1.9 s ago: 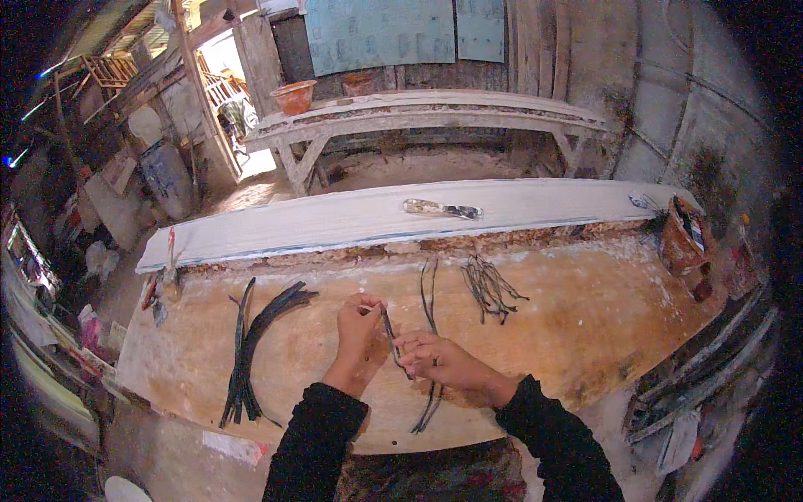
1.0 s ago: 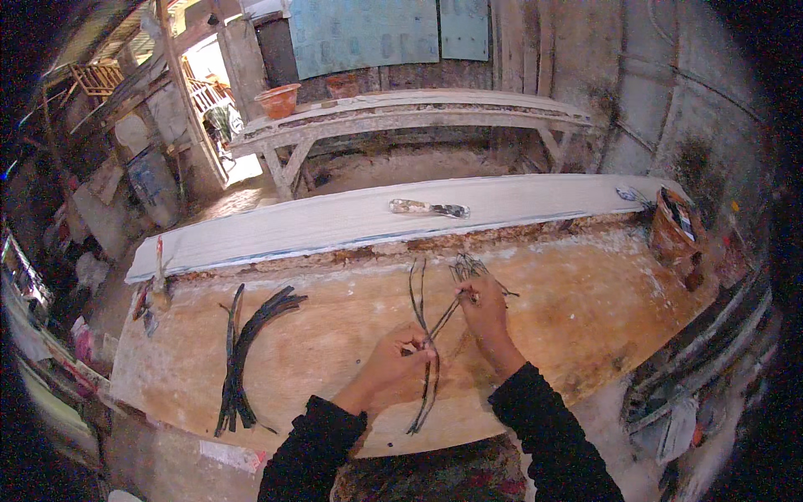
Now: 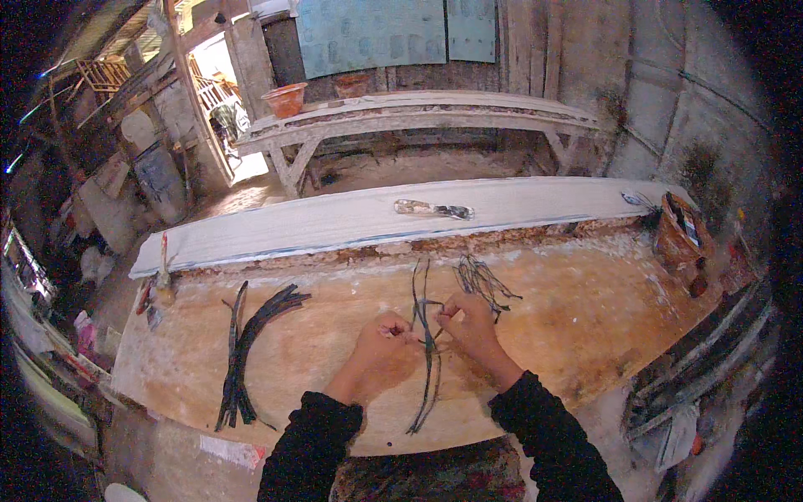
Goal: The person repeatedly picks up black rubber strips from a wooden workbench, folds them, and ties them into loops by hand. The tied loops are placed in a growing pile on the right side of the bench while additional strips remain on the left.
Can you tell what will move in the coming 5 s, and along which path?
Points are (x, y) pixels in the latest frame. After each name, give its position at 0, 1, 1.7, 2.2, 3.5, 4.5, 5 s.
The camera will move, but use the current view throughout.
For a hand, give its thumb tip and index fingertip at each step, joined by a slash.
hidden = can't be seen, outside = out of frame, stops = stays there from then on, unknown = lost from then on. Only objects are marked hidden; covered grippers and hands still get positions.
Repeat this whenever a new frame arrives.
knotted black rubber loop: (428, 324) (388, 340) (444, 330) (389, 324) (402, 306) (452, 327) (388, 321)
left hand: (414, 335)/(409, 335) (373, 306)/(370, 308) (439, 363)/(431, 363) (369, 305)/(365, 308) (373, 306)/(372, 304) (448, 366)/(444, 366) (367, 305)/(363, 306)
right hand: (439, 319)/(447, 318) (403, 368)/(405, 366) (452, 296)/(456, 290) (412, 346)/(413, 343) (433, 317)/(435, 313) (455, 296)/(458, 293) (412, 340)/(412, 336)

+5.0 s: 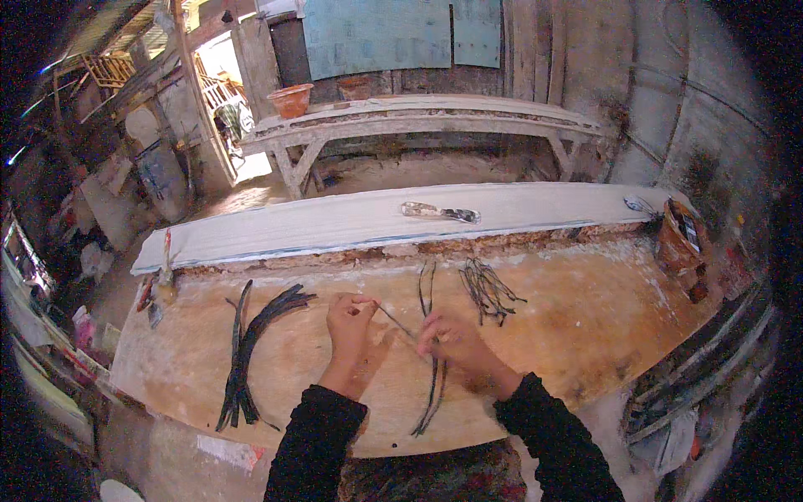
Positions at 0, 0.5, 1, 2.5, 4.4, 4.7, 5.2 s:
knotted black rubber loop: (397, 323) (419, 325) (459, 334) (460, 329) (485, 294) (492, 293) hidden
black rubber strip: (434, 359) (434, 359) (434, 359) (434, 359) (434, 359) (423, 349) (413, 343)
left hand: (375, 306)/(371, 306) (404, 321)/(404, 323) (454, 366)/(449, 364) (455, 365)/(452, 360) (426, 346)/(410, 339) (442, 359)/(427, 349) (429, 351)/(424, 343)
right hand: (421, 342)/(420, 337) (433, 334)/(441, 330) (453, 301)/(456, 298) (461, 301)/(463, 298) (488, 291)/(494, 293) (503, 295)/(513, 298) (454, 323)/(444, 299)

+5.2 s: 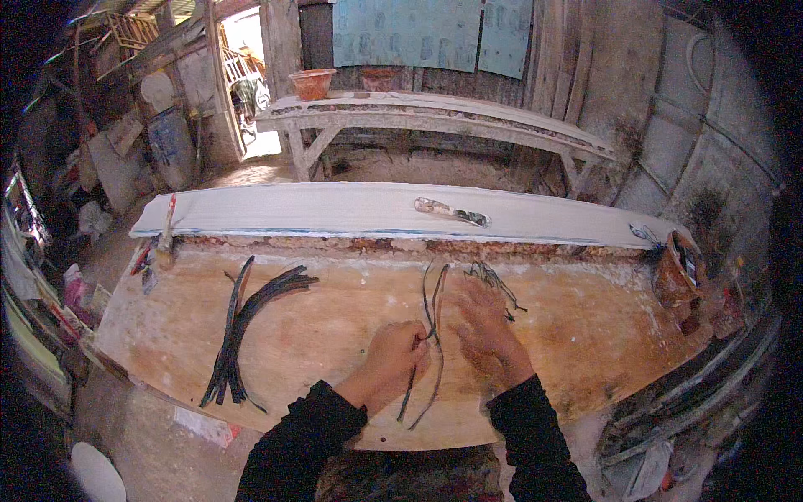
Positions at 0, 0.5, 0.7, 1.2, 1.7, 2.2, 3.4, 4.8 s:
black rubber strip: (427, 336) (399, 303) (399, 298) (451, 291) (434, 276) (433, 294) stops
left hand: (426, 348)/(421, 340) (402, 322)/(394, 304) (382, 297)/(383, 291) (388, 307)/(388, 301) (417, 320)/(419, 321) (423, 323)/(428, 324) (422, 329)/(425, 327) (424, 331)/(426, 331)
right hand: (454, 322)/(448, 297) (443, 326)/(445, 332) (457, 310)/(463, 326) (535, 278)/(520, 274) (450, 311)/(446, 304) (431, 326)/(431, 323) stops

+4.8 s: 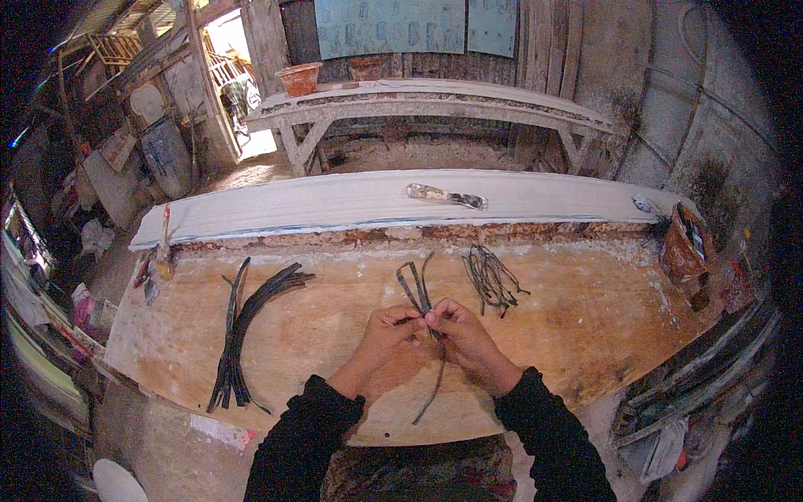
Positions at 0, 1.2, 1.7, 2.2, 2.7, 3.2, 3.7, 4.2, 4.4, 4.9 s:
black rubber strip: (415, 292) (414, 283) (410, 283) (417, 279) (421, 278) (427, 283) (449, 292) (451, 297) (451, 298) (428, 314)
left hand: (423, 322)/(425, 321) (412, 306)/(417, 308) (412, 307)/(418, 307) (409, 305)/(411, 310) (407, 306)/(413, 307) (409, 308)/(415, 306) (416, 314)/(414, 302) (419, 317)/(417, 301) (418, 315)/(418, 302) (419, 323)/(415, 313)
right hand: (427, 318)/(432, 317) (425, 322)/(425, 319) (424, 326)/(422, 320) (430, 316)/(426, 313) (426, 319)/(422, 312) (429, 317)/(425, 313) (429, 341)/(420, 325) (429, 338)/(425, 316) (425, 338)/(423, 317) (428, 317)/(427, 315)

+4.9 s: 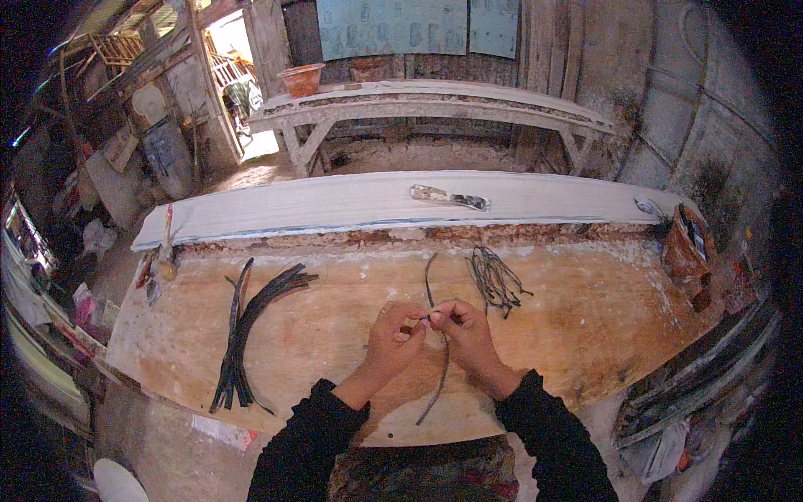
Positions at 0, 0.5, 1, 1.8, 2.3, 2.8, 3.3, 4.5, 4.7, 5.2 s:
black rubber strip: (433, 315) (432, 318) (433, 320) (457, 299) (436, 310) (429, 315) (428, 313) (432, 333) (434, 321) (421, 326)
left hand: (423, 324)/(420, 314) (425, 327)/(419, 316) (430, 329)/(413, 308) (424, 322)/(411, 300) (423, 322)/(408, 299) (423, 317)/(424, 308) (426, 322)/(425, 307) (418, 330)/(423, 333) (421, 324)/(424, 313) (429, 335)/(427, 329)
right hand: (432, 318)/(431, 316) (435, 315)/(435, 315) (440, 311)/(434, 313) (434, 320)/(433, 308) (429, 324)/(429, 320) (430, 323)/(427, 320) (431, 320)/(429, 317) (445, 326)/(450, 317) (441, 322)/(451, 312) (437, 330)/(444, 321)

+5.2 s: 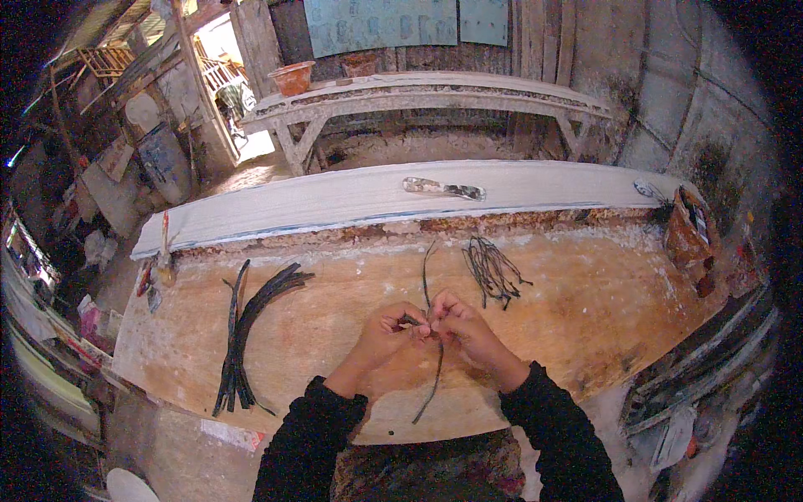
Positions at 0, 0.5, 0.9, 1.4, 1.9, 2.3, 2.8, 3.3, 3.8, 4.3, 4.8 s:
black rubber strip: (417, 321) (419, 334) (424, 311) (437, 305) (416, 307) (450, 318) (408, 293) (419, 299) (436, 297) (399, 309) (448, 318)
left hand: (425, 330)/(424, 324) (418, 339)/(414, 336) (423, 322)/(423, 308) (429, 320)/(423, 324) (400, 296)/(399, 304) (433, 355)/(419, 354) (379, 285)/(372, 291) (406, 304)/(399, 307) (409, 317)/(398, 319) (377, 286)/(375, 288) (432, 352)/(428, 348)
right hand: (434, 325)/(440, 315) (437, 337)/(443, 322) (453, 303)/(444, 295) (431, 308)/(429, 300) (444, 317)/(433, 305) (460, 291)/(463, 277) (441, 300)/(444, 301) (438, 321)/(442, 316) (461, 281)/(463, 278) (426, 337)/(420, 337) (455, 288)/(461, 288)

